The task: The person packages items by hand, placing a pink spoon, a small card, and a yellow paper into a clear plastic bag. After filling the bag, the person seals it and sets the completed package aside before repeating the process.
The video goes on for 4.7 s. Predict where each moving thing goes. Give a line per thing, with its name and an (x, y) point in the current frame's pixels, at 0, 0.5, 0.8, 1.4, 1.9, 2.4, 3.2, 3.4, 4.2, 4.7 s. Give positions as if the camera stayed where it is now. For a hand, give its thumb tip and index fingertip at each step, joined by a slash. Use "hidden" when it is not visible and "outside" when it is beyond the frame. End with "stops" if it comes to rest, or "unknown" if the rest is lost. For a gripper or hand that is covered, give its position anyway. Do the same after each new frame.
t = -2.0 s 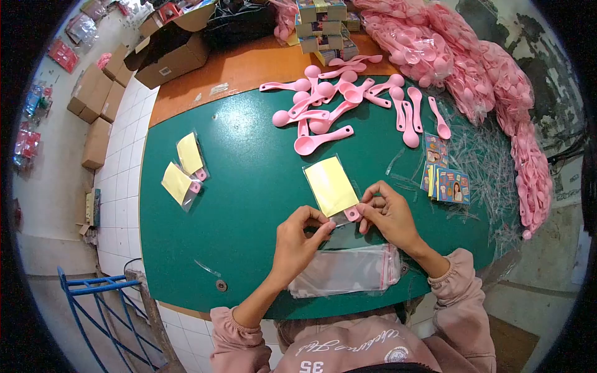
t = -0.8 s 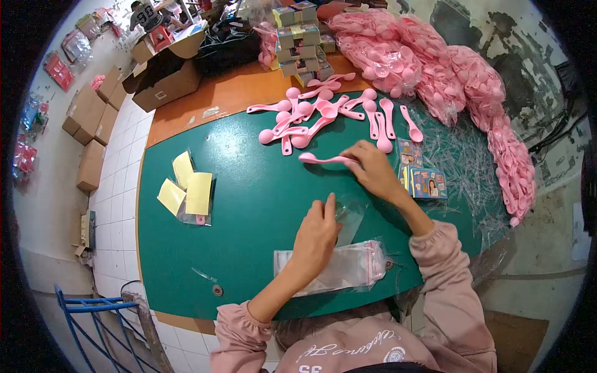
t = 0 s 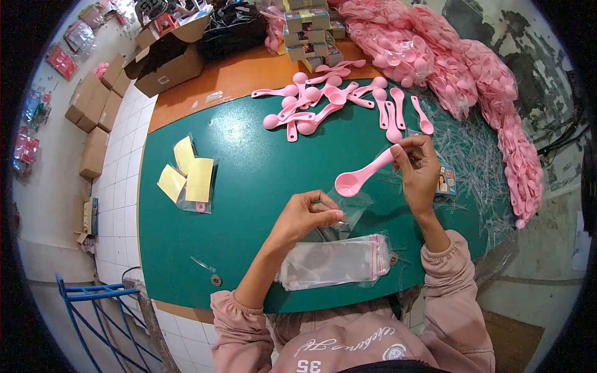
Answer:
pink spoon: (367, 172) (359, 184) (368, 172) (347, 213) (318, 241) (321, 239) (318, 253) (321, 250) (343, 210) hidden
clear plastic bag: (343, 213) (339, 200) (344, 210) (345, 209) (330, 218) (336, 207) (337, 236) (338, 240) (350, 202) (356, 183)
picture card with yellow back: (448, 181) (448, 181) (448, 181) (448, 181) (448, 181) (451, 179) (359, 226) (349, 235) (342, 197) hidden
left hand: (340, 212)/(335, 209) (342, 207)/(343, 204) (343, 215)/(340, 204) (348, 209)/(353, 201) (327, 190)/(345, 200) (326, 187)/(347, 195) (349, 215)/(358, 205) (350, 217)/(347, 183) (313, 213)/(317, 193) (325, 207)/(323, 186)
right hand: (393, 148)/(400, 144) (380, 157)/(388, 155) (399, 147)/(406, 147) (359, 181)/(367, 175) (365, 202)/(342, 205) (456, 172)/(460, 172) (374, 204)/(377, 192) (363, 225)/(359, 211) (366, 198)/(371, 194) (372, 196)/(375, 178)

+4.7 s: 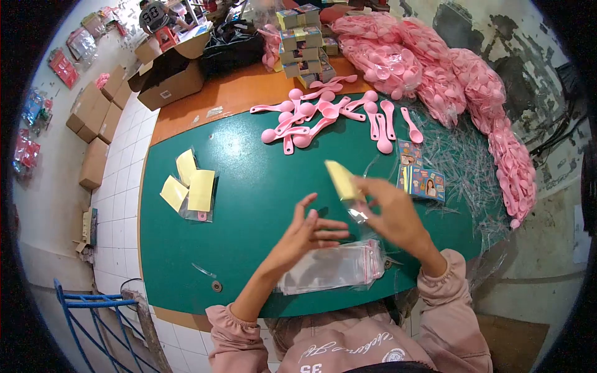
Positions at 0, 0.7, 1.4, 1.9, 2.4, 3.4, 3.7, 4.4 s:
clear plastic bag: (347, 189) (335, 208) (332, 204) (330, 197) (326, 200) (322, 196) (321, 197) (210, 165)
pink spoon: (383, 135) (383, 135) (383, 135) (383, 135) (383, 135) (383, 135) (383, 135) (387, 150)
left hand: (319, 213)/(318, 195) (320, 239)/(321, 218) (315, 236)/(317, 208) (322, 227)/(333, 220) (320, 228)/(319, 217) (319, 224)/(313, 214) (316, 216)/(316, 205) (349, 250)/(349, 235)
right hand: (362, 202)/(365, 184) (338, 262)/(339, 251) (379, 251)/(382, 242) (349, 232)/(349, 207) (354, 217)/(355, 209) (349, 205)/(346, 194) (349, 207)/(340, 191) (378, 129)/(380, 126)

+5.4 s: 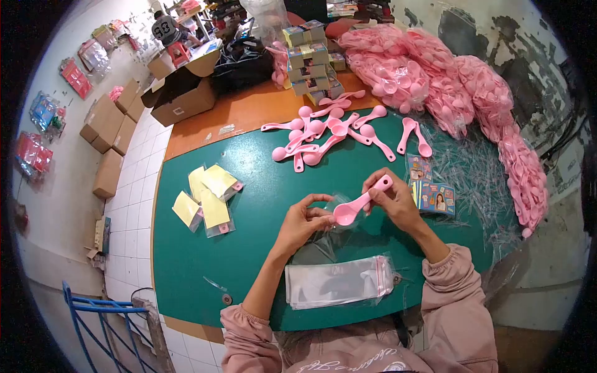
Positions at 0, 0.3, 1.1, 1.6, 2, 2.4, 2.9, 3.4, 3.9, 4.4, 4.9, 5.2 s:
pink spoon: (361, 201) (351, 215) (324, 235) (323, 235) (323, 239) (303, 237) (307, 240) (305, 238) (304, 241) (326, 239) (338, 214) (330, 216)
clear plastic bag: (330, 231) (336, 235) (330, 226) (328, 216) (326, 222) (319, 220) (319, 229) (313, 224) (319, 229) (334, 231) (336, 210) (335, 209)
picture card with yellow back: (437, 199) (437, 199) (437, 199) (437, 199) (384, 168) (365, 166) (359, 187) (364, 193) (351, 210) (334, 222) (332, 203) (329, 201)
left hand: (333, 219)/(332, 201) (338, 220)/(338, 204) (329, 209)/(344, 215) (317, 191)/(335, 197) (324, 196)/(342, 200) (320, 197)/(335, 204) (328, 198)/(340, 210) (321, 193)/(335, 208) (327, 201)/(331, 216) (319, 237)/(312, 196) (312, 210)/(306, 192) (306, 209)/(301, 188)
right hand: (370, 190)/(369, 185) (359, 200)/(356, 190) (354, 222)/(346, 209) (448, 198)/(458, 184) (405, 164)/(409, 158) (382, 157)/(384, 156) (375, 178)/(377, 174) (377, 182)/(380, 182) (363, 197)/(365, 193) (352, 223)/(355, 216) (353, 207)/(344, 206) (360, 207)/(342, 208)

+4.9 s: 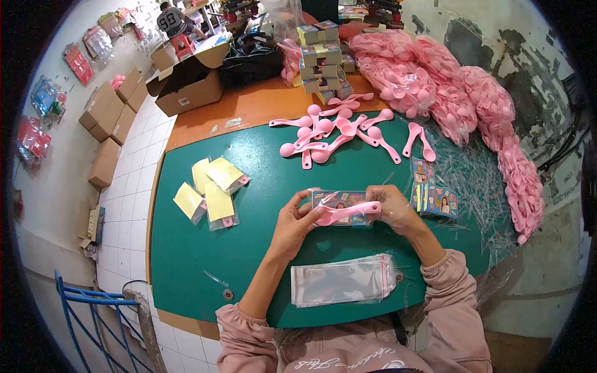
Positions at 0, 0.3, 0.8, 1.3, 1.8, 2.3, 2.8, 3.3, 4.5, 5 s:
clear plastic bag: (345, 208) (345, 206) (337, 190) (333, 195) (339, 206) (338, 206) (335, 201) (337, 202) (191, 197) (191, 197)
pink spoon: (383, 144) (383, 144) (383, 144) (383, 144) (383, 144) (383, 144) (383, 144) (383, 144) (393, 148) (381, 186)
clear plastic bag: hidden hidden hidden hidden hidden hidden hidden hidden (351, 275) (351, 256)
left hand: (321, 207)/(315, 189) (316, 205)/(310, 185) (328, 209)/(349, 225) (326, 222)/(341, 239) (335, 226)/(346, 241) (327, 226)/(342, 236) (322, 220)/(339, 225) (337, 231)/(331, 224) (363, 270)/(363, 255) (358, 243)/(361, 237)
right hand: (362, 206)/(352, 204) (371, 205)/(352, 205) (351, 228)/(347, 201) (342, 243)/(340, 231) (367, 246)/(369, 238) (429, 208)/(431, 200) (351, 231)/(352, 212) (357, 224)/(359, 221) (403, 153)/(408, 150) (398, 164)/(396, 158)

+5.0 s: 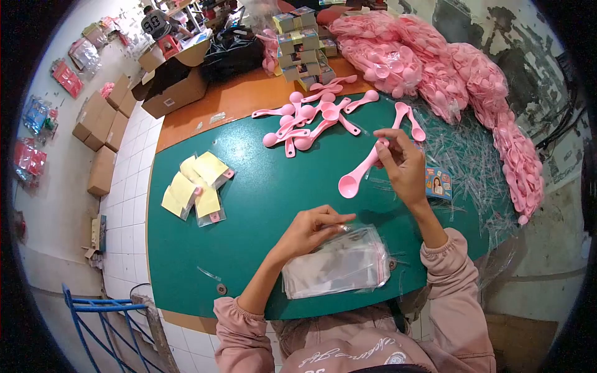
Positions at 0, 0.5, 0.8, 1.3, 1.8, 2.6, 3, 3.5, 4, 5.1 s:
pink spoon: (362, 170) (351, 177) (337, 196) (331, 205) (323, 202) (308, 221) (309, 221) (306, 241) (322, 212) hidden
clear plastic bag: (338, 244) (326, 215) (329, 214) (323, 220) (320, 204) (316, 202) (319, 206) (319, 230) (334, 202) (328, 185)
picture card with yellow back: (438, 184) (438, 184) (438, 184) (438, 184) (438, 184) (449, 181) (352, 173) (333, 216) (330, 197) hidden
left hand: (344, 230)/(347, 224) (322, 202)/(319, 187) (326, 199)/(330, 188) (319, 171)/(335, 182) (326, 185)/(341, 197) (312, 172)/(332, 180) (315, 176)/(330, 189) (333, 195)/(329, 165) (308, 203)/(308, 179) (318, 208)/(309, 184)
right hand: (380, 145)/(377, 139) (373, 154)/(370, 148) (353, 169)/(355, 161) (349, 173)/(354, 170) (355, 171)/(349, 171) (462, 175)/(468, 167) (373, 158)/(373, 149) (339, 202)/(341, 188) (350, 196)/(359, 192) (335, 189)/(336, 169)

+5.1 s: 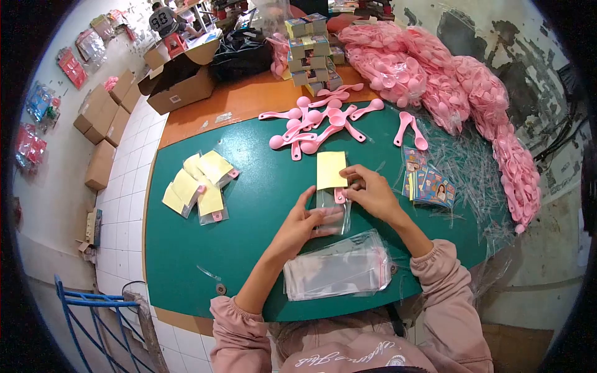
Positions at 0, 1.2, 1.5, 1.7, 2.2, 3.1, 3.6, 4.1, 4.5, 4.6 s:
clear plastic bag: (333, 189) (326, 182) (325, 181) (326, 181) (335, 180) (329, 180) (324, 186) (224, 188) stops
pink spoon: (402, 128) (402, 128) (402, 128) (402, 128) (402, 128) (402, 128) (402, 128) (395, 121) (384, 144) (365, 159)
left hand: (324, 210)/(315, 188) (313, 207)/(316, 188) (308, 203)/(321, 200) (310, 202)/(326, 200) (319, 210)/(321, 195) (322, 205)/(312, 198) (316, 207)/(314, 192) (354, 259)/(349, 240) (353, 246)/(351, 224) (350, 243)/(349, 225)
right hand: (340, 193)/(341, 173) (338, 225)/(342, 217) (400, 165)/(403, 149) (339, 214)/(336, 193) (348, 206)/(349, 198) (349, 196)/(357, 194) (352, 197)/(350, 188) (395, 125)/(401, 120) (383, 150)/(376, 157) (373, 173)/(364, 168)

